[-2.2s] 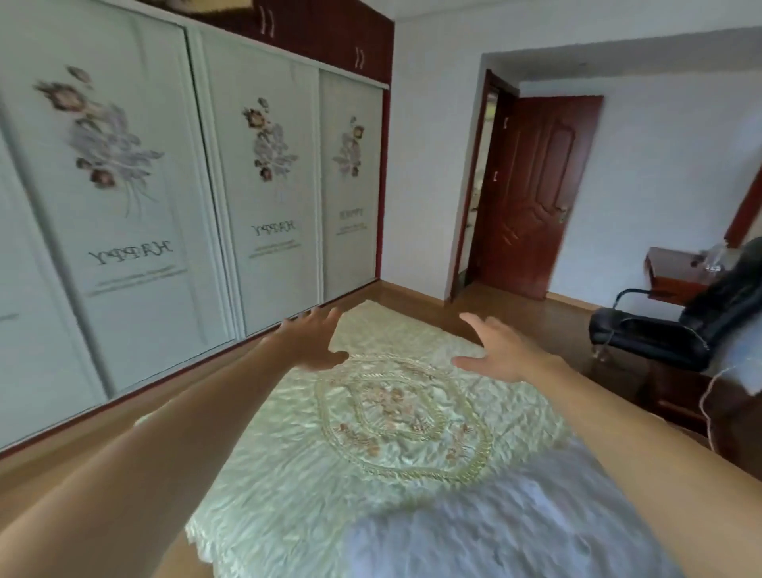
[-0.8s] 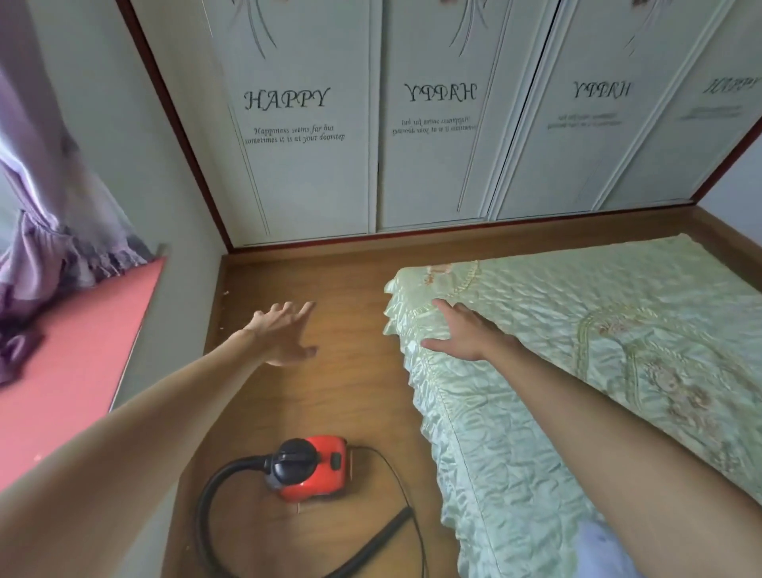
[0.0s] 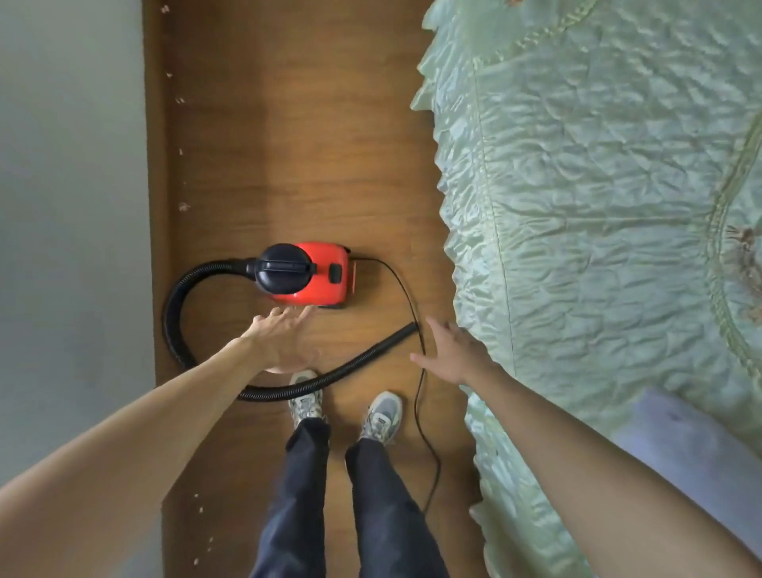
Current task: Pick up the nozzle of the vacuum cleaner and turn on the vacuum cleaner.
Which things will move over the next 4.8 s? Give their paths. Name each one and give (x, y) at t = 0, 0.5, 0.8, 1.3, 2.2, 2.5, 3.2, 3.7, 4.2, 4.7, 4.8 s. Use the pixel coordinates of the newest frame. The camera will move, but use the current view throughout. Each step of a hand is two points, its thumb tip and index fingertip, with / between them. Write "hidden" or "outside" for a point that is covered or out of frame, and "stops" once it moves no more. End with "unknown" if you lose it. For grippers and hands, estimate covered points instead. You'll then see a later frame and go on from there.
black vacuum hose with nozzle: (381, 348) (381, 348) (381, 348) (381, 348) (360, 367) (357, 337) (258, 337) (203, 364) (187, 458) (221, 519) (221, 536)
left hand: (322, 349)/(313, 303) (305, 369)/(298, 344) (318, 372)/(312, 352) (320, 389)/(318, 374) (277, 415)/(292, 396) (280, 409)/(303, 387) (279, 409)/(268, 397) (271, 395)/(255, 387) (242, 460)/(210, 475) (262, 534)/(226, 546) (264, 550)/(228, 562)
right hand: (410, 353)/(429, 315) (376, 378)/(391, 359) (370, 382)/(385, 367) (365, 359)/(380, 364) (346, 368)/(365, 366) (340, 341)/(358, 330) (255, 350)/(247, 317) (199, 379)/(164, 353) (187, 490)/(149, 482) (212, 543)/(197, 546) (213, 560)/(199, 563)

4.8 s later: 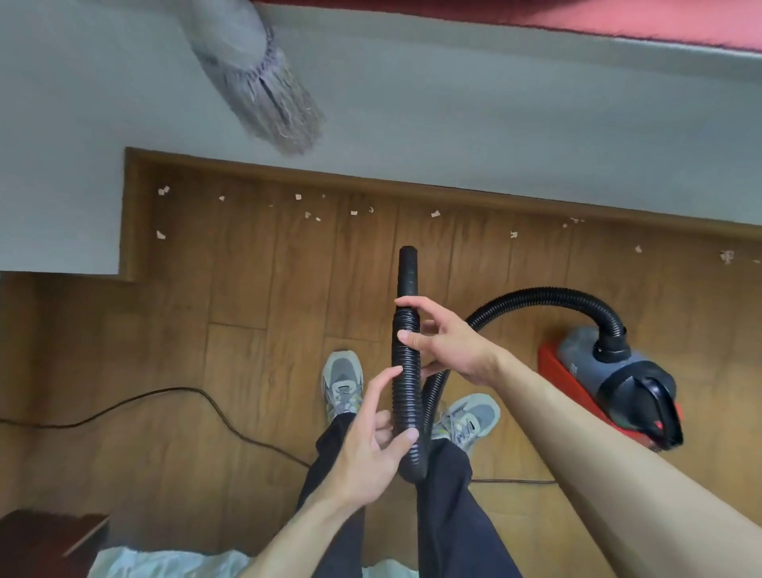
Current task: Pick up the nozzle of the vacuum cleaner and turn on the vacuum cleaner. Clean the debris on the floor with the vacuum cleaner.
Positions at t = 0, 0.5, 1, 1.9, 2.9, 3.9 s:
black vacuum hose with nozzle: (406, 324) (321, 314) (366, 340) (514, 359) (519, 356) (472, 338)
left hand: (414, 428)/(404, 368) (344, 413)/(326, 352) (405, 416)/(387, 365) (593, 454)/(587, 409) (590, 443)/(595, 403) (535, 432)/(541, 385)
right hand: (400, 333)/(392, 305) (298, 321)/(295, 297) (362, 350)/(366, 308) (627, 443)/(631, 446) (676, 407)/(650, 416) (547, 396)/(560, 387)

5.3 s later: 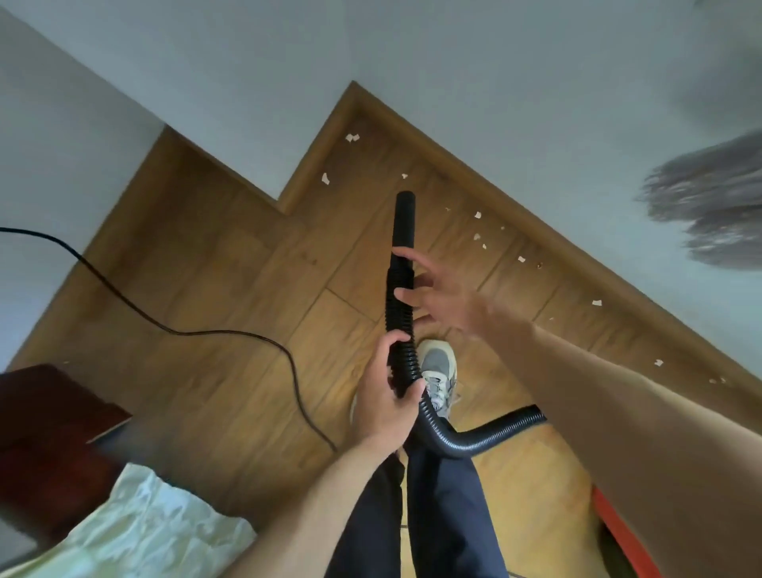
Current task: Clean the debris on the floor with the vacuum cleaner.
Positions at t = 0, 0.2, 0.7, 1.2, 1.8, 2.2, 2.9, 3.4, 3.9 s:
black vacuum hose with nozzle: (400, 284) (384, 266) (355, 231) (337, 229) (337, 212) (341, 202) (352, 174) (367, 174) (378, 203)
left hand: (421, 383)/(413, 337) (410, 364)/(403, 318) (388, 310)/(375, 270) (373, 288)/(363, 258) (377, 260)/(362, 231) (374, 254)/(363, 221) (379, 228)/(369, 196) (386, 229)/(380, 196) (385, 260)/(384, 224)
right hand: (398, 296)/(393, 255) (381, 280)/(373, 252) (353, 242)/(342, 216) (329, 235)/(325, 219) (334, 219)/(328, 205) (339, 208)/(329, 195) (349, 180)/(342, 164) (362, 179)/(358, 163) (374, 213)/(373, 196)

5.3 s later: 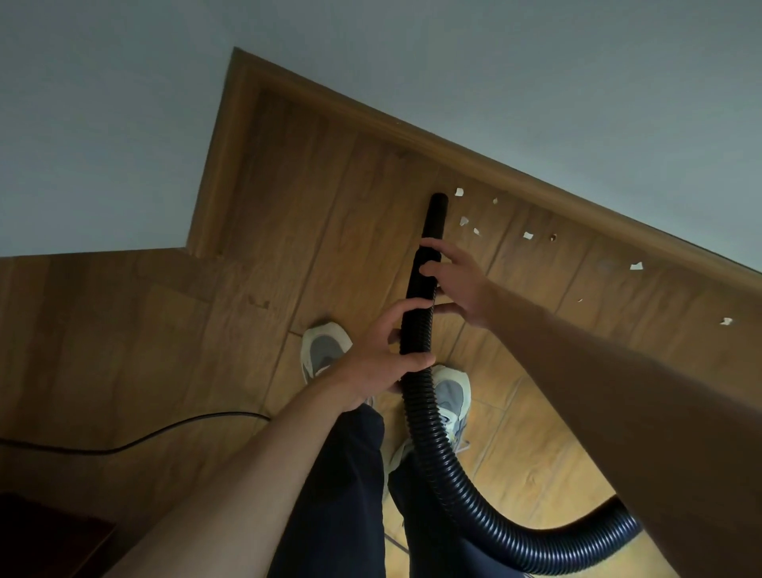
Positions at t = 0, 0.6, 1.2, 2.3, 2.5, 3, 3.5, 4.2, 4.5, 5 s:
black vacuum hose with nozzle: (424, 265) (452, 271) (453, 301) (480, 285) (488, 291) (527, 328) (549, 326) (630, 360) (657, 355) (649, 364)
left hand: (436, 356)/(436, 303) (462, 365)/(464, 310) (463, 397)/(465, 344) (482, 383)/(489, 329) (486, 389)/(496, 336) (528, 420)/(540, 369) (549, 415)/(561, 366) (619, 448)/(638, 402) (643, 441)/(665, 398) (636, 454)/(659, 408)
right hand: (423, 271)/(416, 242) (449, 277)/(445, 246) (450, 307)/(443, 275) (476, 290)/(472, 259) (483, 298)/(479, 265) (519, 329)/(519, 297) (540, 326)/(539, 292) (615, 360)/(614, 326) (639, 355)/(640, 321) (630, 363)/(630, 330)

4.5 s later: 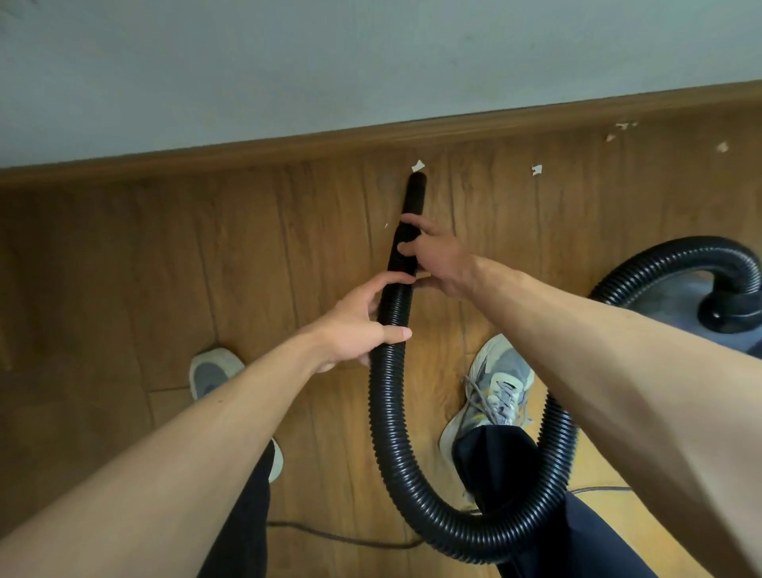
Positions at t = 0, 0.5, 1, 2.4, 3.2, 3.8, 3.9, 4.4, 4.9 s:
black vacuum hose with nozzle: (405, 242) (398, 255) (362, 288) (543, 216) (622, 189) (652, 171) (658, 170) (681, 179) (742, 179)
left hand: (410, 333)/(418, 279) (397, 349)/(409, 293) (367, 385)/(375, 327) (535, 301)/(555, 251) (613, 268)/(638, 224) (645, 253)/(671, 209) (654, 253)/(677, 209) (682, 261)/(701, 216) (748, 257)/(758, 214)
right hand: (404, 251)/(402, 218) (395, 263)/(394, 231) (358, 296)/(360, 263) (533, 223)/(531, 192) (602, 194)/(602, 166) (630, 179)/(629, 150) (637, 180)/(635, 151) (657, 186)/(655, 157) (717, 185)/(713, 160)

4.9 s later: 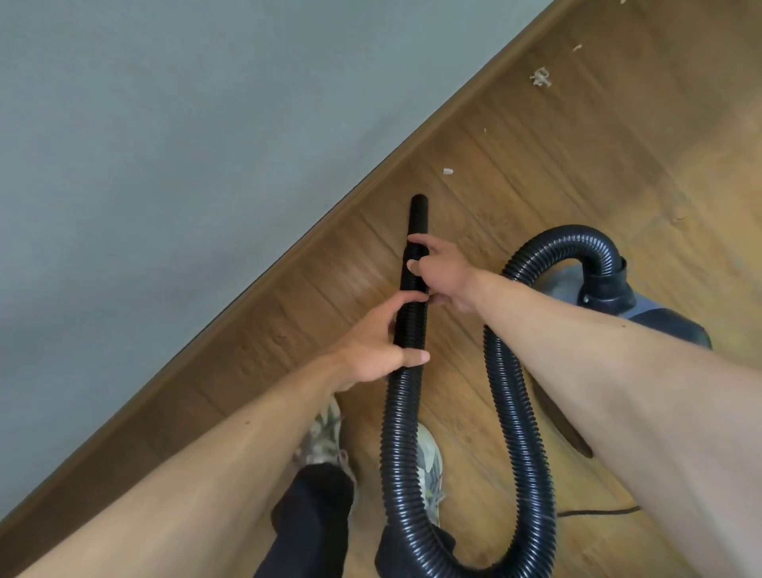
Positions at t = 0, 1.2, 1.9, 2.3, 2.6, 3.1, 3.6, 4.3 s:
black vacuum hose with nozzle: (414, 262) (481, 193) (489, 159) (516, 154) (536, 143) (585, 121) (566, 101) (599, 68)
left hand: (431, 354)/(433, 294) (468, 278)/(488, 227) (490, 241)/(501, 190) (509, 236)/(524, 185) (534, 226)/(549, 175) (589, 195)/(606, 146) (578, 171)/(578, 128) (623, 135)/(618, 92)
right hand: (412, 265)/(407, 235) (475, 201)/(475, 174) (479, 168)/(477, 141) (499, 169)/(507, 137) (519, 162)/(521, 129) (564, 138)/(563, 112) (546, 122)/(542, 96) (585, 90)/(574, 62)

